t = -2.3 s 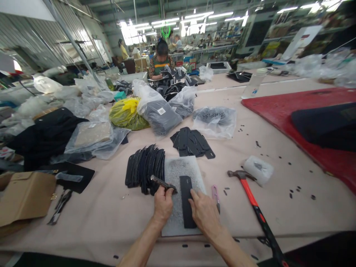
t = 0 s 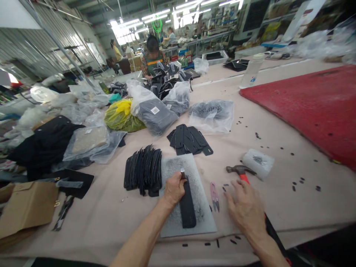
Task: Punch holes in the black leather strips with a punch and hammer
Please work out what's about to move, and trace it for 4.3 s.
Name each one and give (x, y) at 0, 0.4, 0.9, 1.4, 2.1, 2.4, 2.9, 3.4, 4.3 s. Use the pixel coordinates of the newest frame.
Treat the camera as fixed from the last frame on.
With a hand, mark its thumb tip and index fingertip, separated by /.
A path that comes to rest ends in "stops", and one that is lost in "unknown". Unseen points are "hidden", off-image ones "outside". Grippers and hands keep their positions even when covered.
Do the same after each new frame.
claw hammer with red and black handle: (246, 182) (250, 202) (216, 185) (270, 141) (259, 198) stops
metal hole punch: (183, 176) (184, 173) (184, 175) (184, 173) (184, 174) (171, 165) (164, 185) (171, 180) (179, 184)
black leather strip: (187, 202) (187, 202) (187, 202) (187, 202) (187, 202) (186, 200) (181, 177) (180, 175) (180, 173)
left hand: (183, 180)/(185, 178) (183, 180)/(185, 180) (183, 181)/(185, 180) (183, 181)/(185, 181) (182, 180)/(184, 181) (177, 171)/(178, 172) (173, 191)/(175, 189) (177, 186)/(181, 184) (181, 187)/(185, 184)
right hand: (229, 194)/(232, 185) (245, 202)/(248, 210) (217, 187)/(228, 197) (239, 174)/(240, 183) (220, 194)/(220, 180) (188, 222)/(182, 195) (183, 200)/(180, 176) (189, 194)/(184, 179) (191, 194)/(185, 178)

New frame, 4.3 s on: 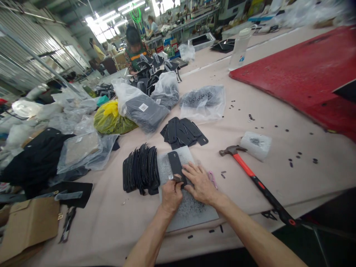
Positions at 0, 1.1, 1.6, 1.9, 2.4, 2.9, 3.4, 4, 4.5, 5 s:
claw hammer with red and black handle: (254, 179) (235, 175) (209, 195) (262, 167) (250, 172) (256, 181) stops
metal hole punch: (176, 179) (179, 175) (180, 177) (180, 175) (179, 176) (167, 171) (159, 176) (158, 182) (159, 180) (166, 178)
black leather strip: (177, 168) (175, 169) (175, 169) (175, 169) (175, 169) (177, 168) (176, 170) (176, 170) (182, 164) (179, 133)
left hand: (179, 182)/(182, 178) (179, 184)/(181, 183) (178, 184)/(181, 183) (179, 184)/(181, 183) (179, 183)/(181, 183) (174, 177)/(177, 175) (168, 179)/(171, 176) (162, 182)/(166, 178) (162, 182)/(166, 178) (167, 184)/(170, 180)
right hand: (189, 187)/(181, 173) (226, 194)/(231, 197) (214, 199)/(224, 206) (229, 193)/(234, 199) (248, 173)/(250, 181) (186, 186)/(180, 178) (180, 184)/(181, 170) (176, 169)/(181, 155) (178, 166)/(185, 153) (171, 136)/(178, 130)

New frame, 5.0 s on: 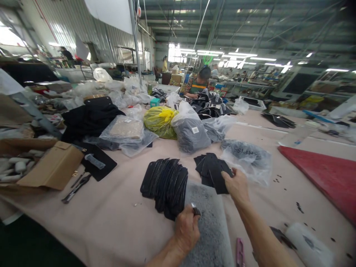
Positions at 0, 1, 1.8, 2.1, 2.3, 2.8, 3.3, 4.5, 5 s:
claw hammer with red and black handle: (281, 237) (281, 237) (281, 237) (281, 237) (281, 237) (281, 237) (281, 237) outside outside
metal hole punch: (195, 210) (193, 208) (200, 201) (206, 205) (205, 207) (207, 208) (211, 210) (214, 212) (214, 210)
black leather strip: hidden (221, 209) (206, 244) (206, 240) (207, 236) (207, 237) (208, 247) stops
left hand: (194, 217)/(198, 215) (196, 214)/(199, 214) (205, 210)/(206, 211) (210, 212)/(212, 212) (210, 213)/(213, 212) (212, 214)/(215, 214) (210, 216)/(214, 214) (209, 216)/(213, 219) (209, 216)/(213, 219)
right hand: (221, 172)/(226, 170) (227, 193)/(227, 196) (218, 240)/(215, 232) (216, 250)/(215, 235) (215, 252)/(216, 234) (213, 254)/(217, 235) (257, 266)/(257, 251) outside outside

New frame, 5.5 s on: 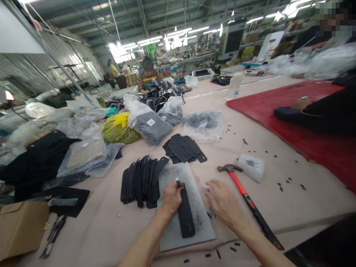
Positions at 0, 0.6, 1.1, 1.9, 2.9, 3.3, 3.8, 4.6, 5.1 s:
claw hammer with red and black handle: (246, 198) (246, 198) (246, 198) (246, 198) (246, 198) (241, 200) (214, 196) (233, 192) (247, 199)
metal hole punch: (179, 183) (164, 184) (164, 187) (172, 190) (178, 189) (182, 187) stops
black leather strip: (185, 211) (184, 209) (178, 183) stops
left hand: (179, 189)/(182, 187) (172, 189)/(173, 190) (172, 191)/(174, 190) (178, 193)/(181, 191) (180, 195)/(184, 191) (180, 196)/(183, 196) stops
right hand: (210, 195)/(208, 186) (189, 221)/(184, 200) (183, 200)/(179, 182) (190, 200)/(184, 187) (215, 191)/(214, 183) (233, 198)/(238, 201) (211, 203)/(222, 211) (224, 199)/(235, 210) (205, 196)/(200, 184)

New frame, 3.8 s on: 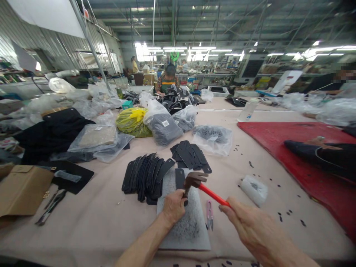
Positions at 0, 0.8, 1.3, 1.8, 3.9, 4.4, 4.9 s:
claw hammer with red and black handle: (224, 202) (237, 205) (245, 216) stops
metal hole punch: (186, 193) (186, 190) (185, 190) (169, 183) (171, 192) (172, 191) (173, 194)
black leather strip: (180, 183) (180, 183) (180, 183) (182, 184) (183, 185) (182, 186) (193, 178)
left hand: (183, 197)/(186, 197) (183, 197)/(185, 197) (183, 197)/(186, 198) (173, 189)/(174, 190) (174, 195)/(176, 192) (173, 196)/(177, 193) (173, 199)/(177, 197)
right hand: (224, 207)/(233, 217) (232, 208)/(240, 221) (208, 203)/(204, 190) (190, 203)/(186, 191) unknown

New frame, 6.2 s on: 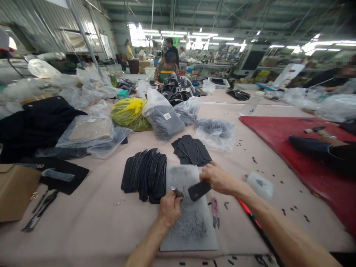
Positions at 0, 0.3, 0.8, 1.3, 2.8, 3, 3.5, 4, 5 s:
claw hammer with red and black handle: (250, 216) (250, 216) (250, 216) (250, 216) (251, 215) (247, 217) (241, 198) (270, 184) (251, 205)
metal hole punch: (177, 192) (176, 192) (177, 193) (182, 181) (190, 184) (191, 182) (191, 181) (192, 180) hidden
black leather strip: (200, 189) (190, 219) (188, 206) (187, 207) (191, 213) (191, 213) (191, 213) (191, 213) (189, 196)
left hand: (178, 197)/(182, 195) (177, 196)/(181, 192) (179, 197)/(182, 193) (187, 186)/(190, 186) (189, 188)/(192, 188) stops
right hand: (207, 182)/(205, 185) (188, 211)/(184, 209) (188, 218)/(193, 195) (184, 221)/(192, 200) (252, 216)/(253, 215) (245, 221)/(247, 225) (252, 203)/(260, 212) (271, 196)/(272, 203) (191, 196)/(193, 192)

